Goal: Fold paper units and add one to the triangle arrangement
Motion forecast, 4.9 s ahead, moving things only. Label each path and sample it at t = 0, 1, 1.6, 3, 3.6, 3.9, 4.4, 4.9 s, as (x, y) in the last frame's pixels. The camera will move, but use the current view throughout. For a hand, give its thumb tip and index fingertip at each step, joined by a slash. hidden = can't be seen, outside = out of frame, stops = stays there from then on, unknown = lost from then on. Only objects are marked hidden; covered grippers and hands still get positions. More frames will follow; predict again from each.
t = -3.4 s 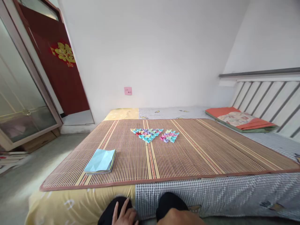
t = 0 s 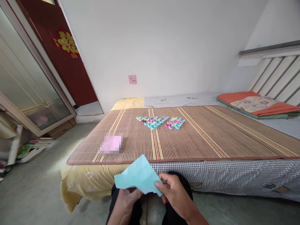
light blue paper sheet: (140, 176) (146, 182) (151, 182) (139, 175) (139, 175) (139, 175) (140, 178) (141, 180)
left hand: (142, 182)/(143, 186) (149, 181)/(146, 197) (131, 173)/(138, 183) (140, 173)/(137, 181) (144, 179)/(145, 194) (143, 179)/(146, 194) (145, 182)/(148, 196) (147, 180)/(144, 192)
right hand: (152, 180)/(158, 191) (152, 175)/(157, 182) (157, 171)/(163, 181) (158, 183)/(151, 174) (152, 179)/(154, 187) (151, 179)/(157, 186) (152, 176)/(155, 183) (152, 177)/(158, 182)

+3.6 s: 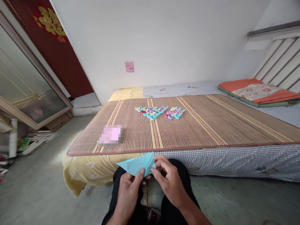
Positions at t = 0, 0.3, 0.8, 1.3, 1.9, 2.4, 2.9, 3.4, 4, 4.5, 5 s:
light blue paper sheet: (139, 164) (140, 164) (140, 167) (141, 169) (141, 170) (140, 171) (140, 172) (139, 172) (141, 171) (149, 177) (152, 187)
left hand: (145, 168)/(146, 181) (144, 168)/(147, 181) (146, 170)/(148, 183) (147, 168)/(145, 180) (147, 170)/(143, 180) (146, 170)/(140, 183) (147, 171)/(142, 184) (146, 170)/(142, 182) (145, 169)/(144, 171) (143, 172)/(146, 171) (151, 188)/(154, 185)
right hand: (152, 167)/(155, 175) (152, 167)/(158, 174) (152, 165)/(156, 171) (152, 165)/(159, 170) (152, 165)/(154, 164) (154, 165)/(154, 159) (151, 166)/(155, 171) (150, 167)/(153, 171) (152, 165)/(154, 171) (155, 166)/(154, 172) (156, 176)/(152, 177)

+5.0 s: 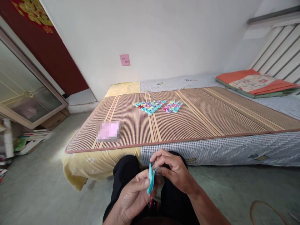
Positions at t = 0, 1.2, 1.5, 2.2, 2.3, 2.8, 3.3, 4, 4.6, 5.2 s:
light blue paper sheet: (151, 179) (149, 171) (151, 170) (159, 165) (154, 170) (149, 165) (148, 155) (154, 128) (143, 128) (143, 130)
left hand: (150, 180)/(153, 177) (154, 172)/(151, 176) (155, 172)/(155, 177) (160, 179)/(157, 176) (158, 173)/(152, 175) (154, 165)/(153, 169) (152, 155)/(151, 158) (157, 126)/(155, 133) (146, 127)/(145, 131) (147, 130)/(145, 138)
right hand: (154, 168)/(151, 169) (151, 163)/(156, 170) (152, 162)/(159, 168) (156, 157)/(164, 163) (153, 161)/(162, 166) (150, 163)/(157, 167) (151, 161)/(155, 166) (152, 139)/(153, 147) (148, 128)/(150, 135) (152, 128)/(147, 124)

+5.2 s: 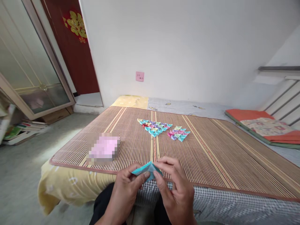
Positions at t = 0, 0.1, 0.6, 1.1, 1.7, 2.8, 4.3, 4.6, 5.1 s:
light blue paper sheet: (147, 169) (147, 170) (150, 172) (148, 172) (150, 171) (151, 166) (152, 169) (156, 169) (153, 169)
left hand: (152, 172)/(147, 180) (152, 172)/(147, 181) (154, 177)/(149, 185) (155, 176)/(151, 180) (158, 174)/(156, 175) (160, 175)/(153, 167) (157, 175)/(151, 162) (156, 172)/(156, 166) (161, 176)/(155, 180)
right hand: (160, 171)/(154, 166) (160, 172)/(154, 166) (160, 174)/(157, 170) (159, 177)/(153, 178) (161, 177)/(153, 181) (162, 175)/(154, 177) (153, 169)/(149, 171) (154, 168)/(152, 171) (152, 167)/(152, 172)

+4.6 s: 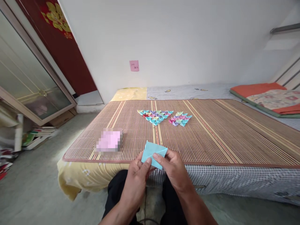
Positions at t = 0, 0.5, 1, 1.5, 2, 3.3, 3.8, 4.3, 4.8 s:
light blue paper sheet: (154, 154) (152, 154) (146, 152) (147, 150) (147, 150) (159, 161) (154, 164) (151, 163) (154, 160)
left hand: (154, 156)/(155, 151) (159, 160)/(155, 164) (154, 156)/(148, 161) (152, 154)/(147, 159) (152, 154)/(150, 154) (147, 151)/(160, 161) (154, 158)/(156, 158) (151, 156)/(154, 155) (151, 155)/(154, 156)
right hand: (152, 154)/(151, 156) (151, 153)/(152, 157) (154, 150)/(154, 160) (152, 158)/(155, 166) (156, 157)/(154, 158) (168, 160)/(159, 160) (159, 169)/(153, 167) (157, 168)/(151, 169) (158, 162)/(159, 169)

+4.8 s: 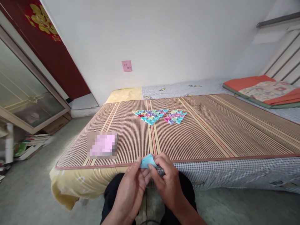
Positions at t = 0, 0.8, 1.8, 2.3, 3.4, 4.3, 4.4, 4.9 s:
light blue paper sheet: (148, 162) (148, 163) (146, 164) (150, 167) (149, 165) (146, 168) (147, 167) (151, 166)
left hand: (144, 158)/(147, 158) (152, 160)/(153, 157) (149, 159)/(151, 156) (152, 162)/(150, 154) (153, 165)/(151, 166) (151, 167)/(151, 171) (152, 166)/(152, 170) (153, 164)/(154, 166)
right hand: (152, 164)/(153, 171) (151, 164)/(154, 171) (155, 162)/(156, 162) (156, 158)/(155, 167) (152, 165)/(158, 174) (156, 164)/(154, 171) (157, 165)/(155, 171) (161, 158)/(159, 169)

